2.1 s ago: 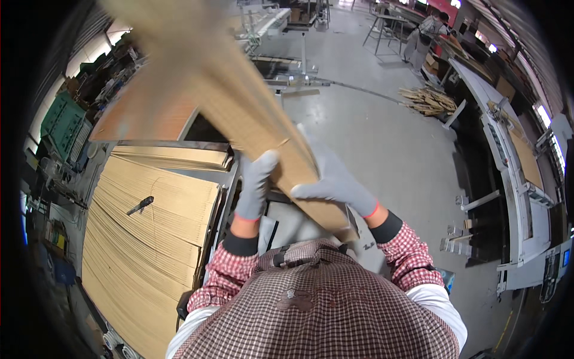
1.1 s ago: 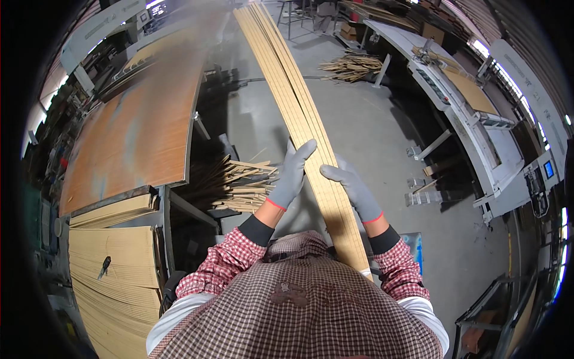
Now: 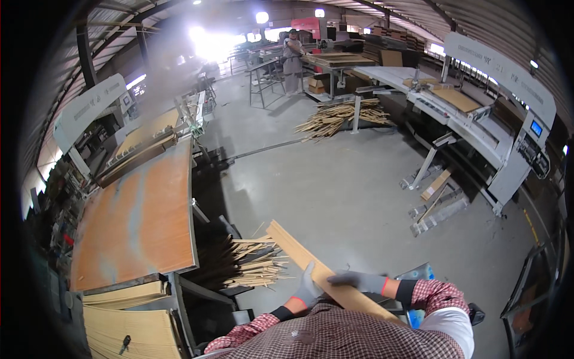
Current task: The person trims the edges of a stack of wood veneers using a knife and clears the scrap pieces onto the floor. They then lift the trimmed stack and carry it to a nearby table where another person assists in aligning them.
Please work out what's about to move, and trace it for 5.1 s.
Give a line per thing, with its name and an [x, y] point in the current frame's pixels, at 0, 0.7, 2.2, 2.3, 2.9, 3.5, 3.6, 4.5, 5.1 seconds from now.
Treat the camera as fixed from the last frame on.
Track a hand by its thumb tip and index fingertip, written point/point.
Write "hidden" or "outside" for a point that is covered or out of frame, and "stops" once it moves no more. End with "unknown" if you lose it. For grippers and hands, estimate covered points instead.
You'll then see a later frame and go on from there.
taped bundle of veneer strips: [330, 280] [292, 230] [211, 212] [201, 221] [149, 333] outside outside outside outside
left hand: [311, 262]/[329, 266] [287, 232]/[298, 224] [252, 244]/[238, 233] [246, 250]/[232, 240] [127, 324]/[126, 305] outside/[136, 352] outside/[138, 358] outside outside
right hand: [330, 281]/[327, 284] [299, 244]/[301, 221] [250, 261]/[236, 233] [245, 265]/[231, 239] [143, 329]/[120, 301] [173, 337]/[145, 328] [183, 334]/[155, 329] [139, 291]/[131, 277] [123, 289]/[114, 286]

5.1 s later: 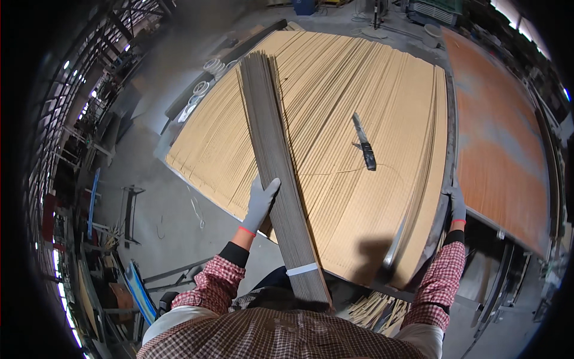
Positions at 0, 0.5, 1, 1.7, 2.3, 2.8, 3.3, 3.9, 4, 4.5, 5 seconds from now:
taped bundle of veneer strips: [280, 184] [291, 186] [269, 199] [260, 174] stops
long dark metal bar: [449, 171] [447, 154] [419, 185] [429, 190] [460, 138] stops
narrow stack of veneer strips: [431, 175] [428, 157] [405, 190] [409, 182] [398, 198] [410, 197] [417, 181] [429, 172] [421, 168] [419, 160] [423, 160]
wide stack of tan veneer strips: [318, 139] [318, 139] [318, 139] [318, 139] [318, 139] [320, 144] [330, 137] [355, 131] [344, 129] [352, 120] [372, 119]
left hand: [278, 179]/[276, 171] [276, 181]/[269, 172] [316, 186]/[312, 165] [389, 257]/[386, 251] [391, 265]/[387, 252] [378, 294]/[373, 277] [376, 289]/[372, 283] [381, 293]/[378, 291] [373, 293]/[369, 289] [371, 296]/[368, 292] [378, 292]/[374, 289]
right hand: [443, 189]/[452, 166] [439, 194]/[437, 179] [399, 260]/[408, 241] [397, 277]/[416, 259] [413, 307]/[423, 300] [405, 211]/[404, 209] [414, 170]/[418, 167] [437, 131]/[440, 134] [430, 128]/[431, 129] [424, 115]/[430, 115] [428, 114]/[432, 117]

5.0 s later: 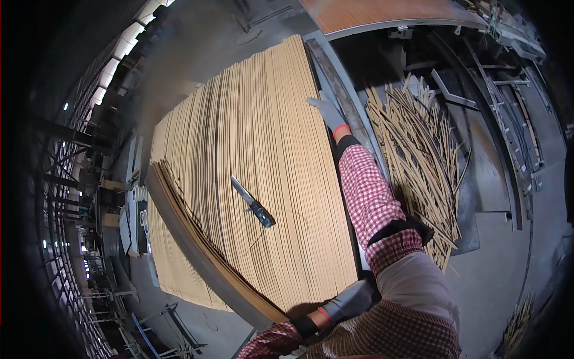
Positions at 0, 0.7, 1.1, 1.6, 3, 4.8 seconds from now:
long dark metal bar: [349, 108] [369, 197] [379, 351] stops
narrow stack of veneer strips: [325, 162] [334, 210] [352, 228] [319, 180] hidden hidden
wide stack of tan veneer strips: [235, 184] [240, 263] stops
left hand: [370, 298]/[366, 296] [368, 289]/[362, 283] [380, 287]/[376, 276] [358, 263]/[351, 252] [339, 246]/[334, 225] [397, 272]/[390, 245]
right hand: [307, 99]/[320, 92] [372, 203]/[381, 174] [398, 284]/[402, 268] [367, 337]/[374, 330] [365, 347]/[368, 345] outside

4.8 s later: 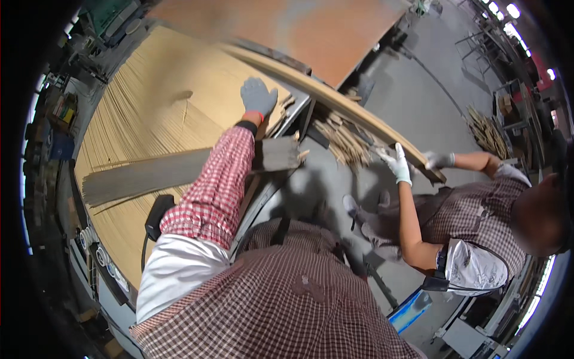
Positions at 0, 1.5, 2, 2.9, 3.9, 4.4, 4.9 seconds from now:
taped bundle of veneer strips: [196, 168] [196, 168] [196, 168] [196, 168] [234, 198] [278, 211] [296, 127]
long dark metal bar: [269, 55] [269, 55] [269, 55] [300, 70] [307, 84] stops
left hand: [286, 85]/[267, 74] [328, 113]/[324, 92] [338, 130]/[335, 108] [335, 124]/[331, 108] [273, 273]/[287, 250] [207, 267]/[204, 229] [318, 174]/[334, 138]
right hand: [341, 246]/[343, 240] [340, 258]/[338, 249] [347, 270]/[345, 258] [329, 103]/[327, 86] [311, 242]/[287, 217] [379, 269]/[376, 252] [401, 224]/[417, 187]

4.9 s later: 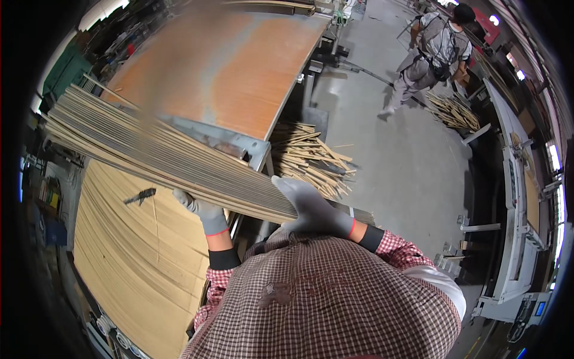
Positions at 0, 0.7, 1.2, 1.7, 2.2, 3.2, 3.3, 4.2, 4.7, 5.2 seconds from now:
taped bundle of veneer strips: [206, 175] [283, 104] [246, 76] stops
black-handled knife: [140, 196] [140, 196] [140, 196] [140, 196] [140, 196] outside outside outside outside outside
long dark metal bar: [199, 138] [199, 138] [174, 126] [156, 132] [143, 167] [166, 229] stops
wide stack of tan veneer strips: [135, 242] [135, 242] [135, 242] [135, 242] [141, 264] [149, 280] [148, 272] stops
left hand: [175, 194]/[181, 165] [301, 136]/[314, 131] [230, 234]/[228, 234] [175, 307]/[177, 300] outside outside/[154, 357] [160, 358]/[150, 351] [172, 344]/[158, 335] [173, 330]/[157, 319] [165, 316]/[150, 306]
right hand: [286, 220]/[277, 176] [320, 131]/[313, 102] [230, 154]/[214, 143] [258, 152]/[249, 139] [194, 158]/[189, 149] [252, 358]/[256, 355] outside outside outside outside

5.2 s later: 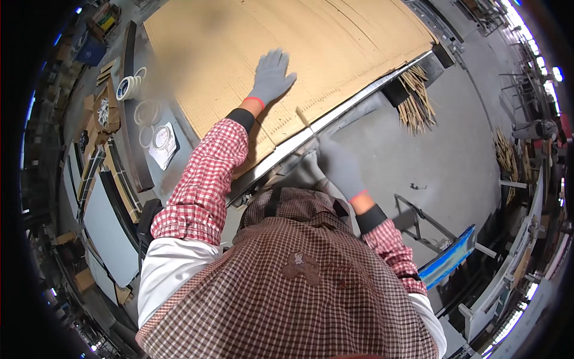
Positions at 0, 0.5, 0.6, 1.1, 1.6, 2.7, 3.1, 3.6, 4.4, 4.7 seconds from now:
black-handled knife: [316, 136] [304, 146] [296, 133] [320, 118] [333, 123] [345, 114] [341, 118] [370, 100] [385, 89] [372, 97]
left hand: [295, 74]/[286, 54] [279, 85]/[271, 64] [277, 82]/[271, 61] [293, 71]/[288, 53] [306, 69]/[298, 49] [300, 69]/[295, 50] [299, 71]/[296, 50] [348, 45]/[343, 27] [343, 48]/[340, 32] [344, 48]/[342, 31]
right hand: [320, 154]/[325, 150] [301, 154]/[306, 155] [297, 144]/[301, 144] [319, 130]/[318, 128] [338, 133]/[342, 133] [344, 115]/[345, 115] [343, 124]/[344, 123] [372, 108]/[376, 112] [386, 100]/[388, 97] [375, 99]/[373, 98]

